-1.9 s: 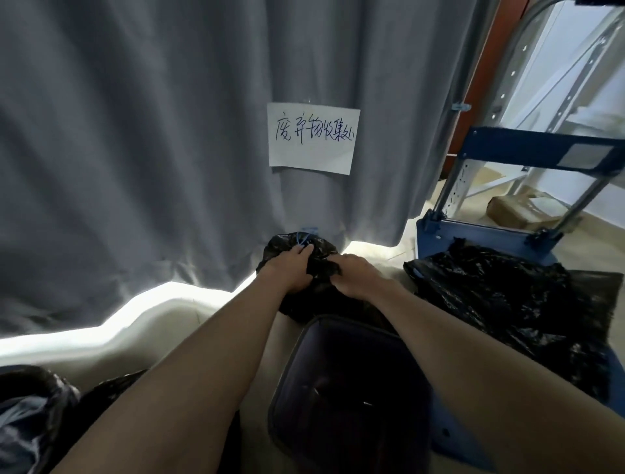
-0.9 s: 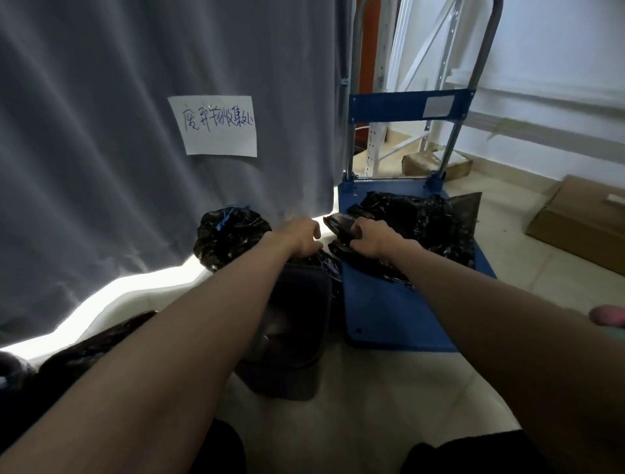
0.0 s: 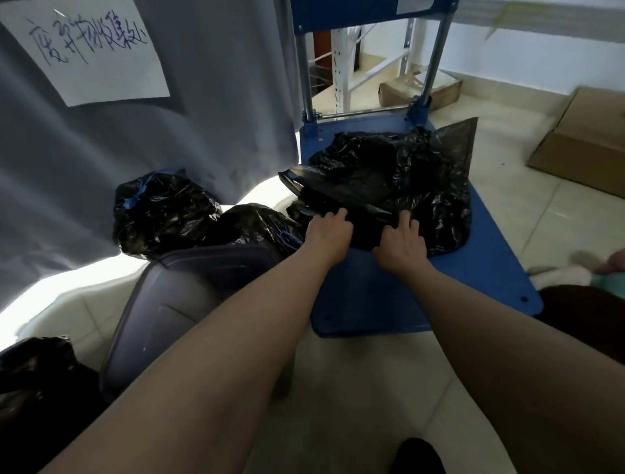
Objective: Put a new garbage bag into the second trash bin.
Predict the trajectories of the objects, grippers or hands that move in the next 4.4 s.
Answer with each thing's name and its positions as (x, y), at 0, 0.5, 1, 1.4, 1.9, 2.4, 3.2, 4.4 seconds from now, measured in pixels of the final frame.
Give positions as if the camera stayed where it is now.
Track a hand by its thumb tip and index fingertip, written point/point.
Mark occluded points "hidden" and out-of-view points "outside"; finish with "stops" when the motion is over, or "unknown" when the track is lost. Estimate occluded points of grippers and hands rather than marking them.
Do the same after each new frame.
empty black garbage bag: (366, 191) (368, 184) (371, 184) (277, 151) (180, 224) (188, 259) (225, 282) (238, 282)
left hand: (339, 237)/(344, 227) (354, 237)/(360, 209) (325, 169)/(333, 159) (156, 42)/(156, 35) outside (14, 196)/(7, 203) (127, 290)/(131, 271) (180, 267)/(197, 239)
right hand: (376, 244)/(387, 234) (392, 230)/(390, 230) (426, 195)/(431, 190) (311, 108)/(318, 110) (122, 132)/(97, 122) (72, 209)/(142, 216) (227, 265)/(233, 269) (210, 263)/(203, 242)

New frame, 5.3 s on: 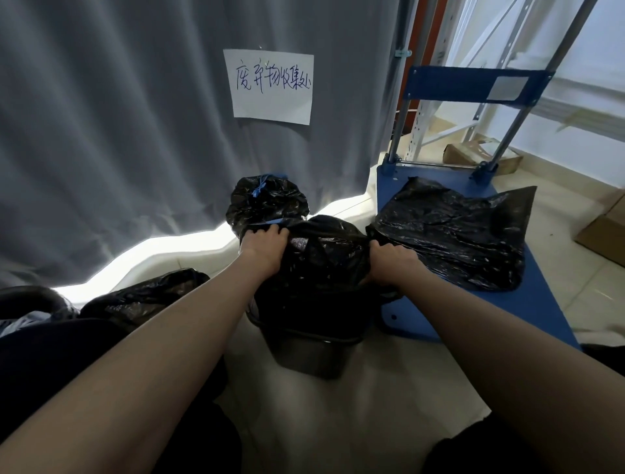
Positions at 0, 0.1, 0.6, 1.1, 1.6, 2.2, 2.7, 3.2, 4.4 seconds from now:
empty black garbage bag: (317, 274) (318, 274) (315, 273) (312, 275) (308, 282) (309, 289) (308, 293) (309, 296) (317, 287)
left hand: (280, 256)/(282, 231) (279, 256)/(281, 230) (290, 255)/(278, 234) (292, 248)/(264, 233) (272, 264)/(277, 264) (264, 297)/(257, 295) (244, 316)/(251, 307) (251, 330)/(248, 309) (312, 314)/(295, 310)
right hand: (358, 280)/(375, 248) (358, 285)/(377, 250) (343, 271)/(362, 241) (340, 262)/(366, 246) (341, 273)/(342, 273) (352, 299)/(359, 300) (350, 330)/(365, 318) (348, 351)/(365, 323) (345, 302)/(341, 289)

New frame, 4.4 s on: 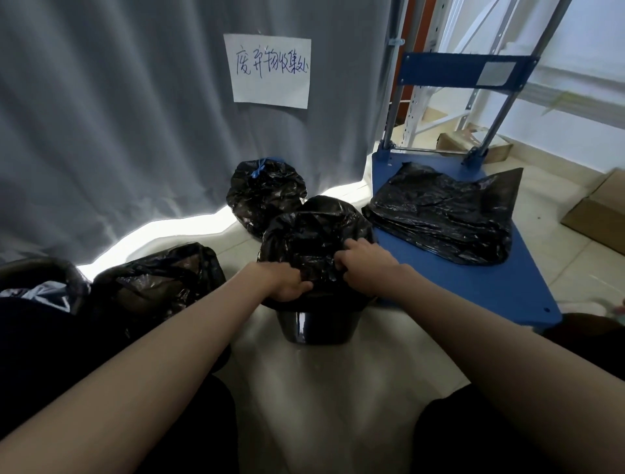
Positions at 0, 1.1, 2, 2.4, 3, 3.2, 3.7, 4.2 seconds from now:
left hand: (312, 280)/(296, 280) (318, 272)/(314, 267) (311, 271)/(287, 266) (322, 284)/(291, 288) (310, 298)/(296, 291) (308, 300)/(294, 289) (284, 280)/(270, 242) (314, 265)/(311, 237)
right hand: (343, 268)/(339, 257) (327, 261)/(326, 261) (349, 267)/(358, 269) (336, 283)/(349, 282) (335, 300)/(341, 297) (353, 295)/(354, 295) (352, 274)/(355, 269) (348, 261)/(344, 248)

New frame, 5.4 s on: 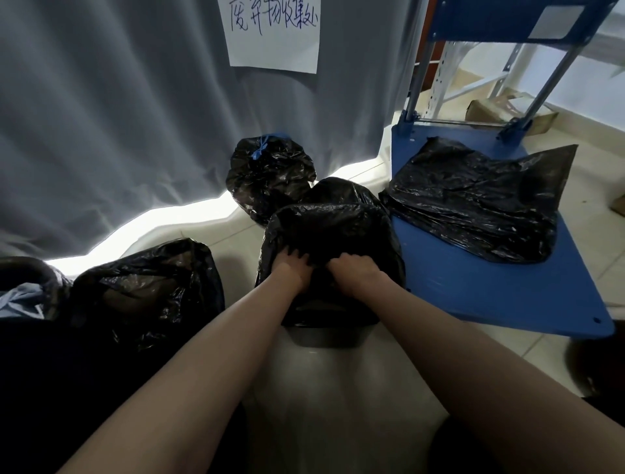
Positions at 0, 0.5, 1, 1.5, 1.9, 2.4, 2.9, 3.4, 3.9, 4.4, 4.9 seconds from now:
square dark purple trash bin: (329, 317) (329, 317) (329, 317) (329, 317) (330, 319) (334, 321) (331, 314) (293, 290) (267, 281) (261, 277) (237, 234)
empty black garbage bag: (330, 257) (328, 260) (329, 261) (329, 267) (330, 263) (337, 264) (331, 262) (281, 237) (251, 228) (244, 224) (211, 189)
left hand: (310, 279)/(314, 260) (293, 269)/(298, 242) (290, 279)/(292, 259) (327, 314)/(307, 313) (319, 313)/(318, 301) (358, 334)/(319, 302) (275, 280)/(267, 246) (231, 254)/(222, 228) (254, 240)/(231, 211) (262, 255)/(230, 222) (232, 221)/(188, 192)
right hand: (333, 275)/(332, 269) (358, 276)/(362, 253) (372, 279)/(370, 272) (346, 322)/(362, 321) (363, 311)/(359, 308) (393, 293)/(392, 276) (387, 282)/(398, 241) (337, 245)/(339, 215) (289, 229)/(302, 209) (294, 244)/(304, 211) (271, 200)/(270, 177)

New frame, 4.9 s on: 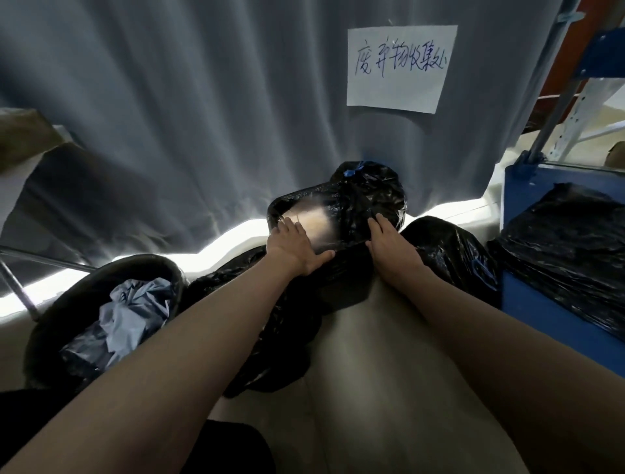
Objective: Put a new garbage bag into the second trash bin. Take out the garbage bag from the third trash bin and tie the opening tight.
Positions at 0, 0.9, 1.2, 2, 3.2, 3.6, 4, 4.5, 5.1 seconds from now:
square dark purple trash bin: (330, 264) (261, 222) (243, 219) (236, 224) stops
empty black garbage bag: (317, 220) (258, 202) (240, 204) (237, 212) stops
round gray trash bin: (105, 323) (105, 323) (105, 323) (105, 323) (58, 389) outside (108, 182) (459, 306) (405, 360)
black garbage bag holding crumpled paper: (119, 319) (119, 319) (119, 319) (119, 319) (4, 349) outside outside (505, 240) (417, 345)
left hand: (331, 253)/(295, 219) (256, 227)/(230, 221) (236, 230)/(208, 222) (114, 305)/(107, 285) (18, 325)/outside outside outside (386, 197)/(371, 150) (344, 303)/(342, 252)
right hand: (372, 238)/(375, 214) (299, 229)/(296, 204) (273, 218)/(276, 208) (174, 295)/(182, 280) (173, 271)/(171, 247) (186, 214)/(179, 188) (313, 52)/(310, 7) (613, 223)/(607, 189) (497, 335)/(501, 290)

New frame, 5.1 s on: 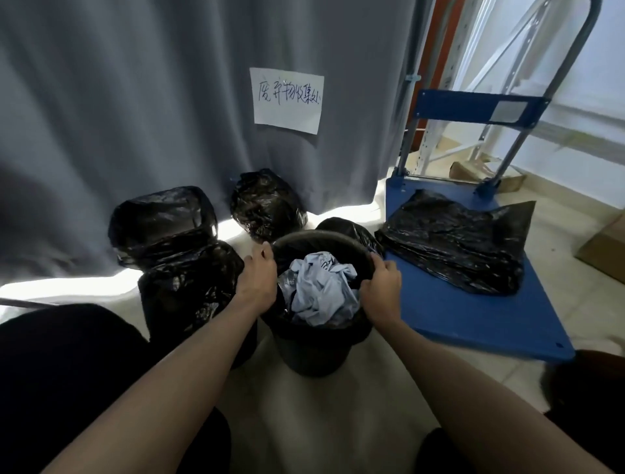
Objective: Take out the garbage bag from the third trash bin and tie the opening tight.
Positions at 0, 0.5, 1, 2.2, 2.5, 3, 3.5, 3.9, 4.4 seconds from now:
left hand: (269, 280)/(264, 240) (291, 275)/(279, 246) (289, 270)/(276, 240) (304, 231)/(298, 224) (313, 227)/(314, 219) (311, 225)/(310, 217) (274, 216)/(276, 207) (272, 237)/(265, 233) (258, 233)/(260, 237)
right hand: (374, 282)/(374, 253) (351, 275)/(358, 247) (384, 281)/(384, 285) (340, 228)/(343, 229) (323, 212)/(320, 218) (353, 217)/(347, 214) (362, 237)/(370, 236) (371, 261)/(373, 254) (361, 264)/(367, 251)

